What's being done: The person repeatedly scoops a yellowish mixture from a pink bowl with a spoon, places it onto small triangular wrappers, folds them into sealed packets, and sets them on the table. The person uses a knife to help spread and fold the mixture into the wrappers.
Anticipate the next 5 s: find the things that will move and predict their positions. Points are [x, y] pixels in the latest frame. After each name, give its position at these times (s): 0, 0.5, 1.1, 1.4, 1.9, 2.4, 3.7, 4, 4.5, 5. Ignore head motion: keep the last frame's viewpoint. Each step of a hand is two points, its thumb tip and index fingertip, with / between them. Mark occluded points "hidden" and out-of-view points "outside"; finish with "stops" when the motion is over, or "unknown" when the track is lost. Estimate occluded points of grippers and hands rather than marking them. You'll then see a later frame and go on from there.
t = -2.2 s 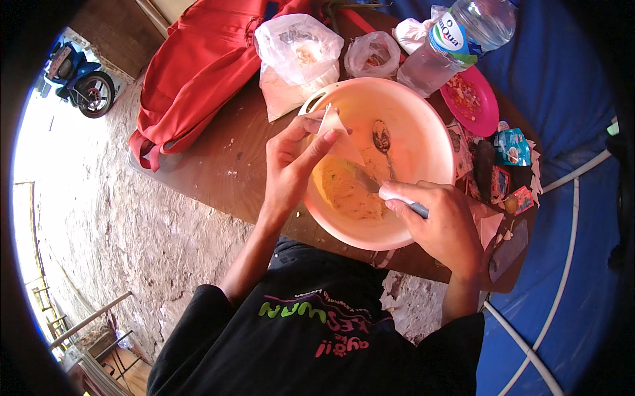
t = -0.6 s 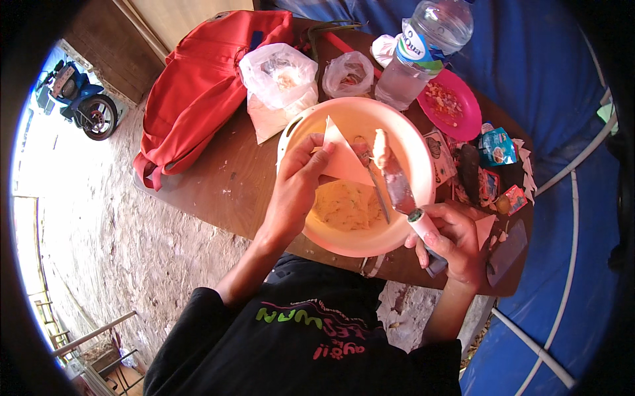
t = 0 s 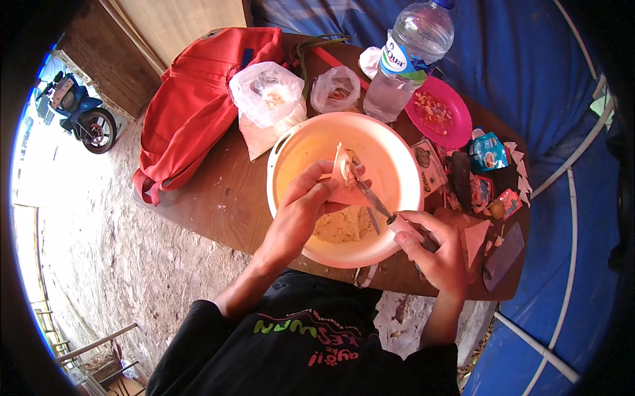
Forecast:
knife with gray and white handle: [391, 219] [394, 231] [400, 240] [359, 227] [345, 239] [401, 219] [390, 227] [378, 243] [371, 238] [357, 241]
triangular wrapper: [346, 184] [351, 191] [317, 152] [301, 150] [285, 145] [306, 159] [328, 166] [322, 160] [315, 157] [309, 156]
left hand: [331, 177]/[349, 168] [336, 187]/[355, 182] [295, 151]/[314, 140] [282, 151]/[295, 137] [272, 151]/[279, 133] [288, 157]/[303, 141] [307, 162]/[314, 140] [307, 161]/[309, 131] [298, 162]/[300, 132] [292, 161]/[291, 130]
right hand: [400, 238]/[398, 220] [400, 251]/[406, 228] [407, 257]/[411, 233] [370, 233]/[369, 223] [353, 241]/[351, 239] [417, 227]/[402, 223] [404, 233]/[401, 221] [394, 244]/[392, 237] [384, 240]/[380, 233] [368, 242]/[363, 236]

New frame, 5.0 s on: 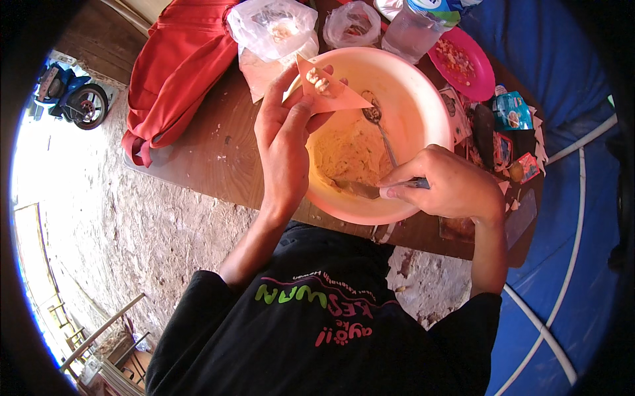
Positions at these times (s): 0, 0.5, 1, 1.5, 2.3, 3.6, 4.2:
knife with gray and white handle: [381, 192] [387, 196] [447, 177] [435, 162] [446, 172] [419, 172] [417, 181]
triangular wrapper: [326, 91] [318, 84] [337, 93] [362, 106] [379, 120] [386, 132] [383, 127]
left hand: [307, 96]/[304, 63] [298, 90]/[290, 60] [317, 96]/[323, 69] [347, 107]/[346, 79] [365, 128]/[374, 99] [377, 138]/[368, 97] [370, 139]/[368, 104]
right hand: [394, 194]/[386, 186] [399, 196]/[389, 193] [465, 192]/[447, 176] [445, 183]/[448, 159] [448, 187]/[457, 173] [416, 194]/[429, 161] [416, 203]/[424, 170]

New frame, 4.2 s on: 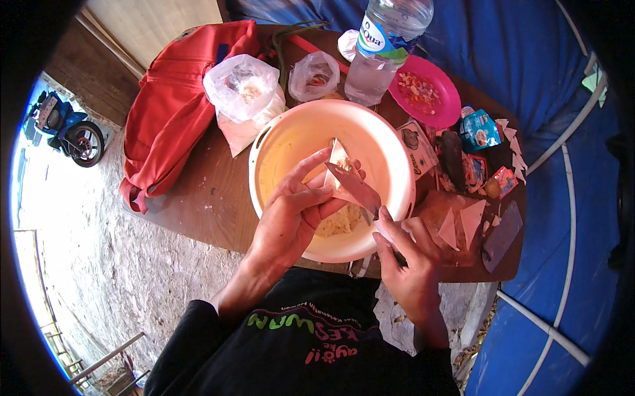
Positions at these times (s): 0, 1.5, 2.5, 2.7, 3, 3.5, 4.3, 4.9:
knife with gray and white handle: [377, 218] [409, 209] [400, 197] [415, 203] [387, 217] [402, 217] [391, 232] [397, 243]
triangular wrapper: [341, 173] [362, 192] [374, 220] [362, 188] [349, 174] [361, 184] stops
left hand: [328, 187]/[329, 152] [343, 194]/[355, 172] [356, 217]/[372, 201] [347, 196]/[360, 172] [344, 188]/[346, 159] [352, 192]/[362, 190] [348, 190]/[363, 190] [343, 182]/[358, 176]
right hand: [381, 238]/[381, 207] [410, 222]/[415, 198] [405, 212]/[408, 185] [421, 216]/[421, 189] [395, 237]/[391, 211] [406, 240]/[402, 214] [385, 254]/[385, 229] [399, 266]/[397, 246]

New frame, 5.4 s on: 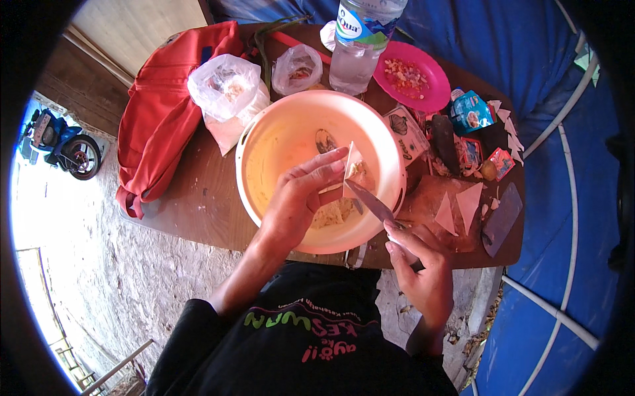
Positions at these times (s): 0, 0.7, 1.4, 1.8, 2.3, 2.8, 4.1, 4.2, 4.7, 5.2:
knife with gray and white handle: [391, 224] [386, 227] [417, 209] [413, 199] [411, 192] [414, 185] [410, 206] [412, 206] [404, 217] [401, 206]
triangular wrapper: [355, 173] [353, 177] [353, 198] [358, 209] [361, 211] [352, 216] [344, 202] [343, 199] [343, 189] [338, 182]
left hand: [332, 165]/[346, 154] [322, 160]/[341, 163] [338, 174]/[347, 178] [340, 192]/[351, 180] [340, 211]/[358, 180] [331, 211]/[348, 190] [329, 204]/[341, 155] [325, 204]/[338, 155] [324, 197]/[330, 155] [320, 187]/[329, 148]
right hand: [393, 244]/[389, 222] [383, 249]/[378, 226] [419, 222]/[422, 196] [418, 213]/[417, 186] [416, 206]/[413, 178] [417, 198]/[417, 172] [417, 217]/[411, 194] [421, 214]/[415, 190] [412, 223]/[397, 204] [402, 216]/[401, 197]

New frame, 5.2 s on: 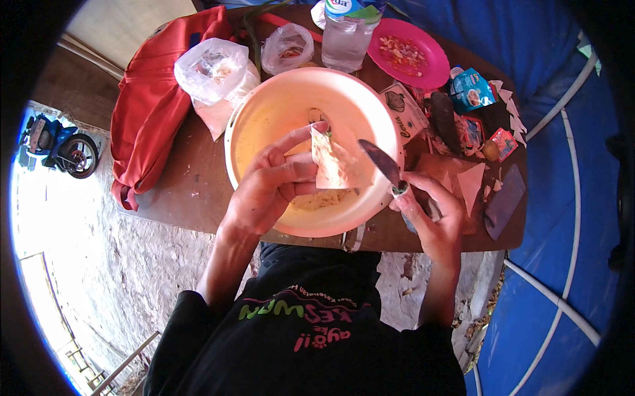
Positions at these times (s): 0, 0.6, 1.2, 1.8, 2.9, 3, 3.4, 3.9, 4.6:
knife with gray and white handle: [399, 186] [366, 194] [440, 198] [422, 181] [429, 175] stops
triangular wrapper: [331, 161] [338, 160] [312, 136] [331, 144] [359, 197] [360, 197] [372, 186] [363, 195] [367, 177]
left hand: [312, 166]/[321, 127] [311, 170]/[325, 138] [282, 154]/[301, 120] [314, 154]/[318, 119] [336, 204]/[348, 130] [335, 206]/[351, 134] [365, 206]/[357, 128] [359, 201]/[355, 134] [361, 180]/[357, 176]
right hand: [400, 197]/[399, 176] [357, 206]/[370, 189] [440, 206]/[441, 192] [423, 166]/[439, 150] [357, 214]/[365, 189] [358, 212]/[366, 191] [370, 198]/[383, 182] [358, 212]/[371, 189] [387, 184]/[386, 176]

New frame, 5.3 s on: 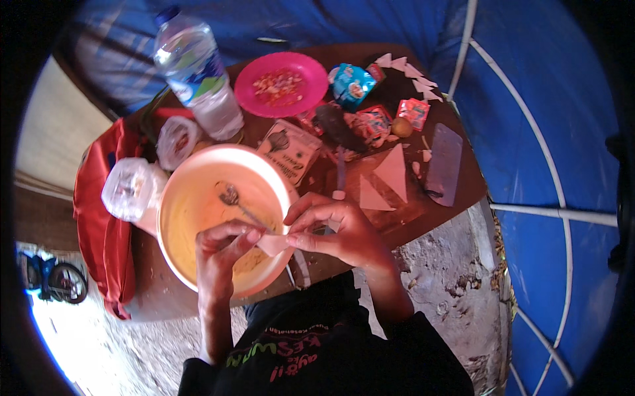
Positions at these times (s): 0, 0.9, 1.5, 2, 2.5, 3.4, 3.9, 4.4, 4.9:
knife with gray and white handle: [340, 188] [340, 188] [340, 188] [340, 188] [340, 188] [340, 188] [377, 176] [244, 245] [251, 256]
triangular wrapper: [273, 244] [411, 66] [402, 64] [411, 71] [411, 71] hidden hidden hidden hidden
triangular wrapper: [372, 197] [372, 197] [372, 197] [372, 197] [373, 196] [165, 248] [166, 235] stops
left hand: [255, 234]/[259, 230] [168, 242]/[169, 254] [143, 244]/[160, 245] [163, 241]/[182, 261] [191, 236]/[197, 239] [162, 247]/[169, 236] [155, 238]/[160, 224] [157, 239]/[160, 224] [162, 233]/[165, 223]
right hand: [291, 243]/[289, 238] [407, 70]/[407, 69] [401, 64]/[401, 59] [394, 89]/[401, 99] [377, 206]/[390, 194] [276, 204]/[288, 195] [373, 196]/[378, 182] [249, 240]/[248, 229] [258, 257]/[260, 247]

